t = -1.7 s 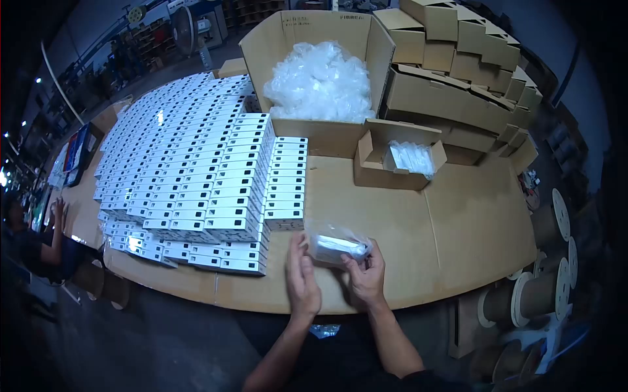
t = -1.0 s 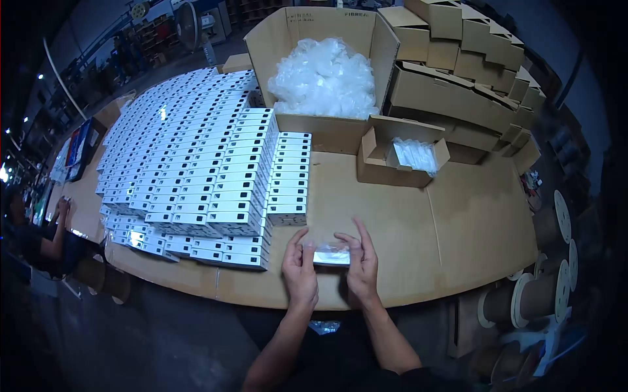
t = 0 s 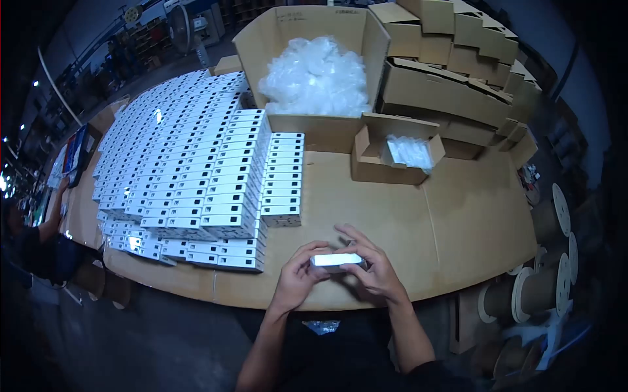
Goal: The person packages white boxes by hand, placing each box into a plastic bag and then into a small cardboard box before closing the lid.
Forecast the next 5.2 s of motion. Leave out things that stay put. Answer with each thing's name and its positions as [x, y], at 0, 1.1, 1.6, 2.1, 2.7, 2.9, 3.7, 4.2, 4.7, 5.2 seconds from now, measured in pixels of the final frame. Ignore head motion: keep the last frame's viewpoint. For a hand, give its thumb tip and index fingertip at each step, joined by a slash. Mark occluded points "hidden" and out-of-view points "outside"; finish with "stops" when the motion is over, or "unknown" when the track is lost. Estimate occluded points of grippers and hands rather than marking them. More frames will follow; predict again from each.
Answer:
white box in clear plastic bag: [337, 260] [391, 143] [390, 149] [390, 146] [385, 150] stops
small white box: [281, 216] [281, 216] [281, 216] [281, 216] [281, 212] [283, 223] [355, 140] [342, 65] [334, 56] [355, 39]
left hand: [317, 260]/[329, 253] [362, 190]/[359, 154] [360, 194]/[354, 155] [367, 195]/[360, 160] [300, 243]/[291, 214] [293, 239]/[287, 214] [306, 108]/[306, 98] [286, 60]/[282, 59] [290, 41]/[287, 41] [281, 29]/[279, 31]
right hand: [342, 268]/[336, 251] [393, 156]/[399, 151] [390, 156]/[393, 154] [389, 158]/[394, 152] [325, 216]/[312, 190] [321, 218]/[306, 192] [361, 150]/[348, 153] [336, 74]/[330, 65] [317, 57]/[328, 57] [328, 33]/[344, 35]

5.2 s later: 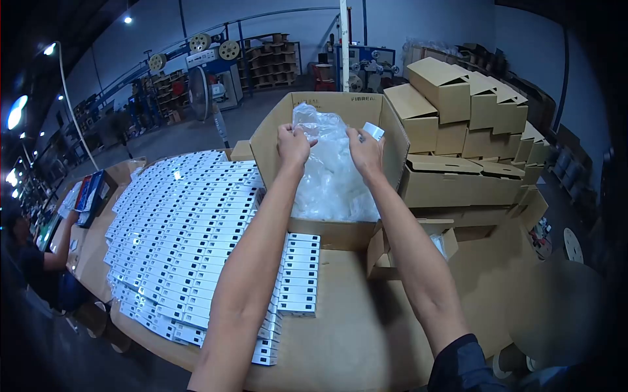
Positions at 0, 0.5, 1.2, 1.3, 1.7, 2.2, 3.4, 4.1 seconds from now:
small white box: [372, 133] [377, 133] [374, 138] [373, 149] [365, 304] [364, 346] [384, 346] [352, 352]
clear plastic bag: [318, 127] [347, 121] [341, 145] [339, 157] [343, 348] [338, 375] [336, 366] [337, 372]
left hand: [298, 126]/[296, 126] [301, 144]/[310, 151] [317, 112]/[320, 147] [328, 132]/[315, 155] [338, 339]/[329, 336] [331, 365]/[327, 357] [342, 377]/[333, 360] [340, 380]/[331, 361]
right hand: [345, 132]/[360, 130] [358, 130]/[358, 134] [357, 151]/[363, 148] [358, 167]/[364, 163] [365, 334]/[361, 338] [352, 369]/[356, 370] [378, 367]/[380, 355] [358, 360]/[367, 345]

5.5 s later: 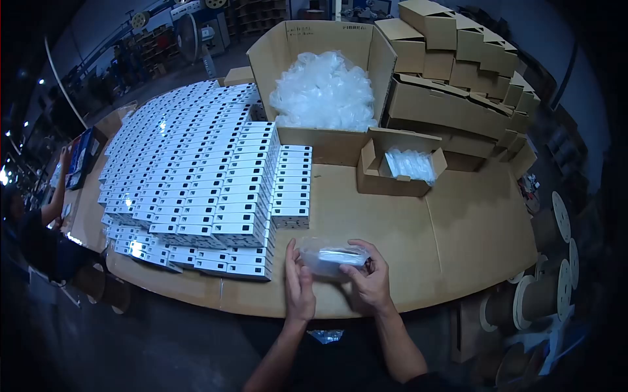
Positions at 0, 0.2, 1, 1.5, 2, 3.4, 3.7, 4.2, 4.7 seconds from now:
small white box: [341, 258] [334, 263] [329, 274] [339, 276] [347, 270] [386, 162] stops
clear plastic bag: [330, 257] [327, 259] [323, 269] [337, 276] [345, 270] [387, 159] stops
small white box: [290, 217] [290, 217] [290, 217] [290, 217] [290, 217] [290, 217] [289, 215] [307, 242] [356, 153]
left hand: [302, 266]/[297, 244] [316, 265]/[308, 245] [302, 252]/[313, 244] [315, 268]/[330, 265] [342, 277]/[343, 264] [341, 229]/[340, 204] [307, 244]/[300, 219] [310, 259]/[312, 241] [301, 111]/[293, 104]
right hand: [340, 267]/[347, 244] [336, 270]/[335, 261] [337, 287]/[332, 267] [344, 287]/[341, 270] [364, 279]/[353, 271] [394, 178]/[394, 164] [335, 218]/[321, 192] [335, 250]/[324, 233] [361, 164]/[347, 164]

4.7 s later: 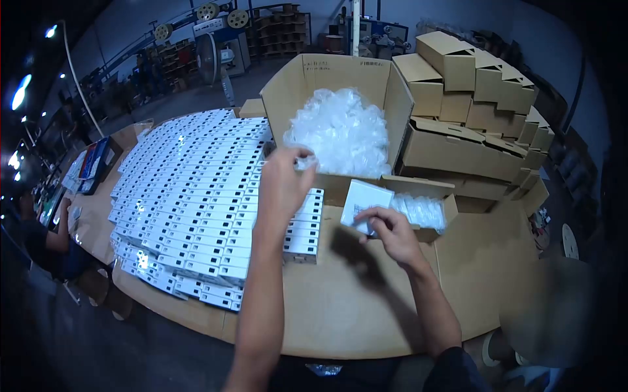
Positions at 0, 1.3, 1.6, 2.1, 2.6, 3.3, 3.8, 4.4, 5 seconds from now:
small white box: [366, 206] [346, 296] [354, 306] [360, 308] [360, 313] [383, 297] [332, 310] [325, 305] [331, 320]
clear plastic bag: hidden [328, 299] [329, 327] [342, 335] [327, 320] [332, 321] [329, 327] [324, 320] [330, 317]
left hand: [313, 163]/[305, 155] [305, 289]/[317, 287] [308, 314]/[309, 316] [336, 326]/[339, 318] [309, 302]/[292, 276] [334, 335]/[325, 315] [335, 332]/[322, 308] [303, 314]/[314, 306] [305, 315]/[314, 295]
right hand: [370, 219]/[356, 218] [340, 313]/[340, 309] [346, 325]/[346, 320] [350, 329]/[352, 321] [350, 327]/[354, 326] [392, 309]/[405, 288] [359, 317]/[340, 306] [348, 316]/[350, 310] [356, 311]/[360, 310]

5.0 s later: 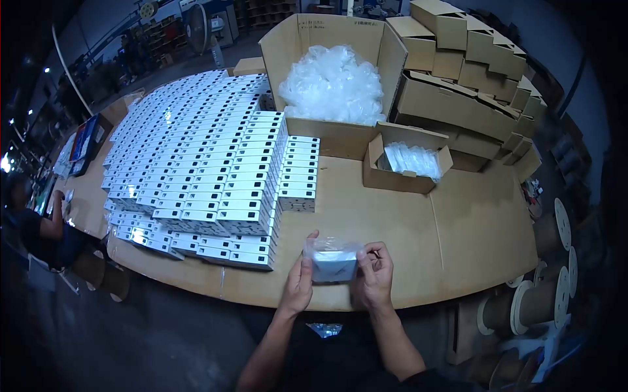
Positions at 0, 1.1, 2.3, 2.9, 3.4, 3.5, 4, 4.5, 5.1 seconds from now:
small white box: [334, 263] [336, 261] [393, 144] [385, 155] stops
clear plastic bag: [333, 259] [332, 260] [391, 140] [386, 153] stops
small white box: [297, 200] [297, 200] [297, 200] [297, 200] [297, 200] [296, 199] [299, 210] [344, 200] [369, 115]
left hand: [307, 257]/[315, 238] [305, 249]/[311, 243] [373, 194]/[373, 162] [370, 198]/[365, 163] [324, 227]/[312, 198] [317, 228]/[304, 199] [306, 220]/[302, 197] [346, 220]/[348, 199] [296, 83]/[298, 79]
right hand: [359, 253]/[362, 253] [345, 271]/[344, 255] [399, 156]/[404, 151] [389, 165]/[391, 167] [357, 203]/[355, 176] [338, 206]/[332, 179] [333, 212]/[325, 185] [353, 197]/[342, 195] [369, 119]/[358, 113]

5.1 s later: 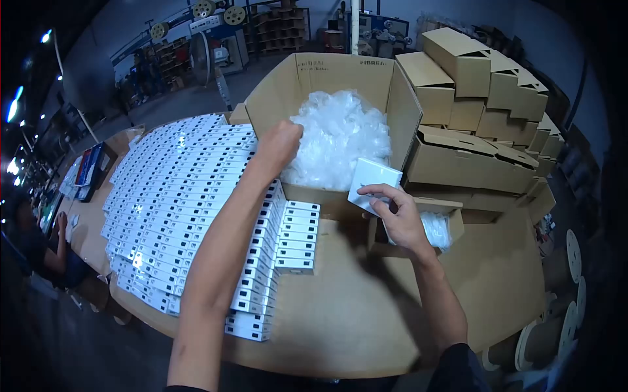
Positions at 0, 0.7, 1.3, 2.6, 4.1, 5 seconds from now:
small white box: [374, 187] [364, 124] [377, 285] [341, 342] [356, 335] [370, 331]
clear plastic bag: hidden [320, 121] [339, 316] [333, 362] [328, 361] [329, 342]
left hand: [293, 144]/[295, 139] [310, 115]/[312, 109] [300, 315]/[307, 309] [317, 354]/[319, 349] [325, 348]/[319, 337] [339, 361]/[326, 333]
right hand: [372, 202]/[360, 194] [338, 139]/[350, 118] [369, 309]/[363, 309] [350, 347]/[336, 345] [341, 354]/[347, 350] [358, 352]/[354, 351]

